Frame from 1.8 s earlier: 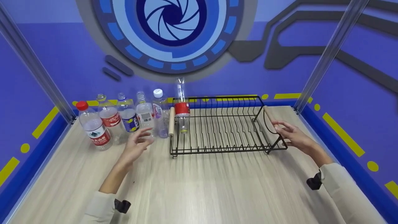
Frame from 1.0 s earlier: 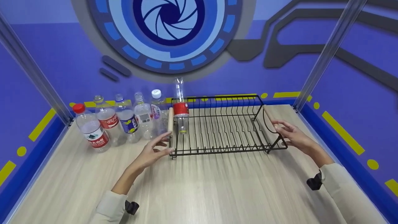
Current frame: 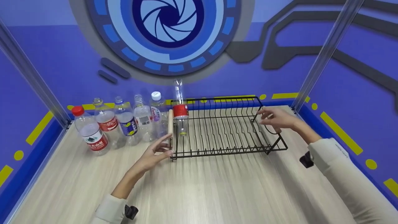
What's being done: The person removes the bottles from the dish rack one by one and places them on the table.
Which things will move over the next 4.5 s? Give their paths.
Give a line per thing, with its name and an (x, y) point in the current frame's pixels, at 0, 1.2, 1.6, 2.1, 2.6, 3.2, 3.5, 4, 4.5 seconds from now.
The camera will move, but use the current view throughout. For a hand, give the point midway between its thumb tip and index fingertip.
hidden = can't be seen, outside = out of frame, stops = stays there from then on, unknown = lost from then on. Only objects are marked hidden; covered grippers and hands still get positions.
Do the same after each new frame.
clear plastic bottle with red label and yellow neck ring: (180, 108) (180, 108) (180, 108) (180, 108) (180, 107) (188, 103) (195, 100) (202, 104) (203, 105)
right hand: (259, 121) (211, 114) (197, 116) (186, 118) (186, 117) (192, 114) (201, 111) (210, 113) (212, 114)

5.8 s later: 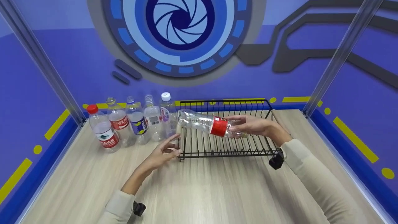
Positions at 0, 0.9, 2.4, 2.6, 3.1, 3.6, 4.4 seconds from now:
clear plastic bottle with red label and yellow neck ring: (213, 124) (218, 135) (212, 147) (212, 148) (202, 145) (169, 129) (92, 119)
left hand: (182, 145) (182, 146) (196, 151) (197, 153) (186, 149) (158, 140) (106, 140)
right hand: (230, 127) (234, 137) (228, 146) (228, 147) (238, 126) (266, 121) (286, 122)

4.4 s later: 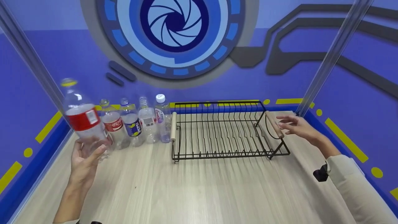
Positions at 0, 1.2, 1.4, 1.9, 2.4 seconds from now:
clear plastic bottle with red label and yellow neck ring: (85, 121) (53, 132) (57, 131) (67, 134) (74, 135)
left hand: (99, 142) (77, 143) (79, 140) (84, 145) (88, 148)

